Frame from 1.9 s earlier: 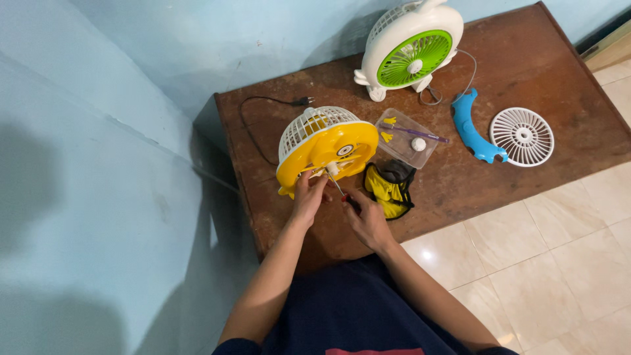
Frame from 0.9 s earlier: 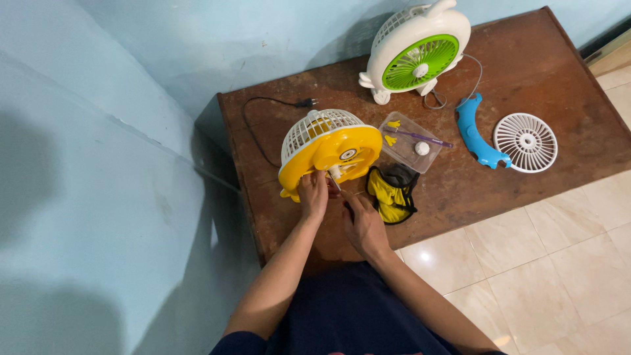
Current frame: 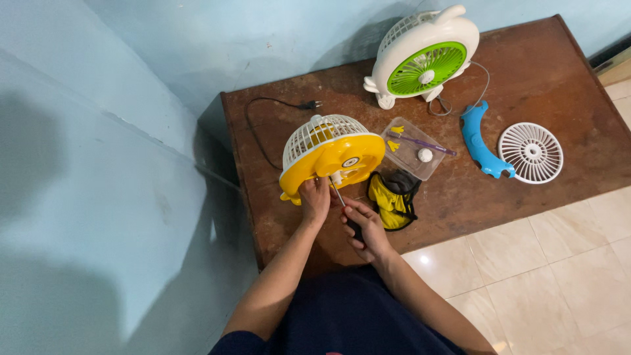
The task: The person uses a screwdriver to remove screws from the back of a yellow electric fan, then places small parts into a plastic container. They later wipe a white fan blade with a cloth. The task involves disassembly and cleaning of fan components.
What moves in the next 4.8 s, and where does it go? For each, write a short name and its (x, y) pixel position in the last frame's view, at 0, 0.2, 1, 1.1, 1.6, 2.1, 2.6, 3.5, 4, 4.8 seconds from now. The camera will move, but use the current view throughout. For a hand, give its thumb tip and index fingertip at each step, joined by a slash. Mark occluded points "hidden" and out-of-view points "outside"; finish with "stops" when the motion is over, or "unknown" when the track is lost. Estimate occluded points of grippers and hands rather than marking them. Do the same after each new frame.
red and black screwdriver: (346, 211) (348, 211) (360, 199) (360, 200) (356, 197) (352, 204) (352, 207) (414, 210) (446, 191) (446, 186)
yellow and black cloth: (392, 200) (392, 200) (392, 200) (392, 200) (392, 200) (392, 200) (392, 200) (392, 200) (412, 195) (413, 175)
left hand: (323, 168)/(326, 172) (323, 170)/(328, 176) (342, 180)/(334, 169) (343, 181)/(335, 172) (336, 175)/(335, 168) (333, 174)/(334, 174) (333, 176)/(333, 175) (349, 208)/(349, 201) (409, 205)/(405, 174) (409, 183)/(409, 169)
right hand: (349, 209)/(342, 200) (353, 206)/(342, 198) (359, 203)/(358, 191) (360, 204)/(358, 190) (358, 209)/(356, 190) (350, 209)/(347, 198) (358, 204)/(349, 195) (415, 218)/(413, 203) (455, 201)/(448, 189) (430, 161)/(423, 149)

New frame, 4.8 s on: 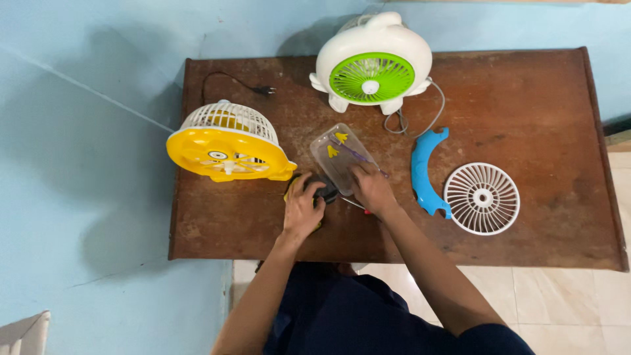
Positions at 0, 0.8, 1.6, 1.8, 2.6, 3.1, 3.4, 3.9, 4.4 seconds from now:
yellow and black cloth: (311, 192) (297, 201) stops
small yellow foot-shaped piece: (332, 152) hidden (342, 140) (348, 138) (340, 168) (345, 168) (355, 150) (379, 133) (383, 124)
left hand: (319, 199)/(321, 185) (321, 167)/(325, 159) (335, 146)/(339, 135) (334, 144)/(334, 129) (323, 159)/(327, 156) (334, 162)/(335, 155) (353, 151)/(355, 142) (362, 133)/(362, 125) (373, 135)/(373, 127)
right hand: (354, 182)/(350, 168) (332, 174)/(329, 165) (344, 151)/(344, 146) (345, 154)/(351, 142) (347, 174)/(343, 166) (348, 167)/(348, 162) (361, 150)/(359, 148) (385, 134)/(384, 133) (392, 125)/(393, 120)

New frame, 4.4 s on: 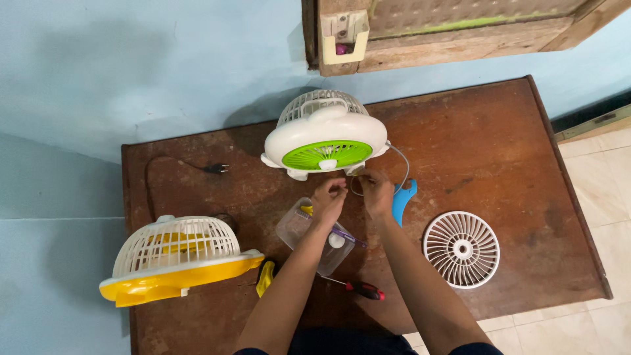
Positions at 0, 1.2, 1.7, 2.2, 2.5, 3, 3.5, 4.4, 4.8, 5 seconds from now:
left hand: (344, 189)/(343, 180) (351, 178)/(342, 173) (353, 176)/(343, 173) (350, 177)/(343, 174) (352, 175)/(344, 172) (351, 175)/(344, 173) (350, 172)/(344, 171) (345, 190)/(349, 183) (300, 231)/(304, 218) (297, 236)/(299, 221)
right hand: (362, 177)/(362, 171) (361, 174)/(362, 169) (361, 175)/(362, 171) (357, 174)/(364, 161) (357, 174)/(361, 161) (356, 174)/(361, 157) (352, 172)/(359, 157) (366, 183)/(371, 169) (320, 223)/(315, 210) (307, 230)/(305, 219)

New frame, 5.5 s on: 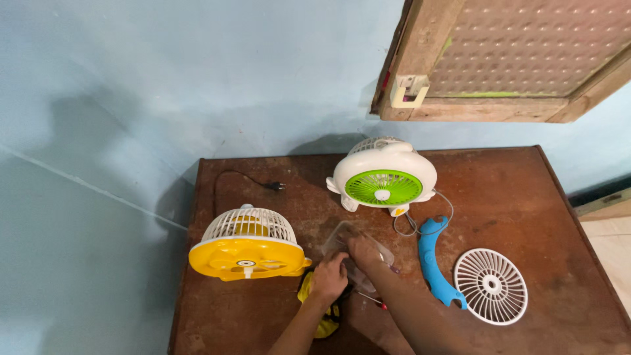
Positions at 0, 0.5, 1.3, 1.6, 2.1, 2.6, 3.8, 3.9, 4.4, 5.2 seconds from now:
small yellow foot-shaped piece: (353, 231) (350, 233) (388, 237) (375, 223) (366, 217) (356, 208) stops
left hand: (343, 266)/(346, 254) (347, 277)/(348, 271) (377, 245)/(373, 236) (373, 230)/(372, 226) (361, 223)/(360, 219) (349, 213)/(347, 203) stops
right hand: (350, 248)/(340, 234) (353, 241)/(350, 231) (389, 244)/(383, 225) (382, 231)/(380, 221) (368, 223)/(368, 218) (361, 218)/(363, 213) (359, 215)/(360, 213) (359, 215)/(360, 213) stops

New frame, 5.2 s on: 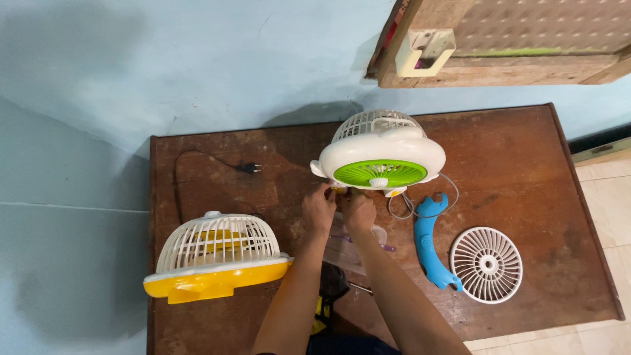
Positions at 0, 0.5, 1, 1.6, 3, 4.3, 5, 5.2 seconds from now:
clear plastic container: (347, 247) (347, 247) (347, 247) (347, 247) (347, 247) (347, 247) (359, 243) (364, 235)
left hand: (334, 191)/(331, 182) (333, 190)/(330, 183) (333, 191)/(331, 181) (335, 192)/(332, 182) (335, 194)/(329, 186) (340, 193)/(333, 178) (331, 235)/(323, 217) (334, 243)/(328, 222)
right hand: (338, 196)/(348, 195) (338, 196)/(349, 197) (339, 194)/(348, 193) (341, 194)/(348, 195) (350, 201)/(353, 190) (394, 194)/(402, 184) (404, 233)/(401, 218) (391, 261)/(389, 245)

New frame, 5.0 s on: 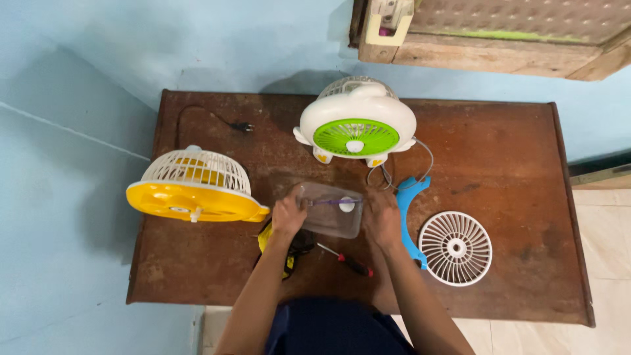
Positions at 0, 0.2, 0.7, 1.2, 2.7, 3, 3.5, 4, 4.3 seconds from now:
yellow and black cloth: (288, 248) (288, 248) (288, 248) (288, 248) (288, 248) (270, 245) (213, 284) outside outside
round white fan grille: (456, 248) (456, 248) (456, 248) (461, 247) (286, 296) (229, 319) (171, 343) outside outside
left hand: (305, 201)/(301, 183) (306, 207)/(303, 188) (330, 259)/(336, 249) (390, 286)/(398, 281) (266, 329)/(263, 316) outside/(202, 343) outside outside outside
right hand: (368, 202)/(366, 187) (352, 227)/(352, 211) (358, 264)/(358, 250) (433, 284)/(448, 265) (327, 300)/(315, 278) (289, 266)/(268, 241) (226, 286)/(224, 276) outside outside

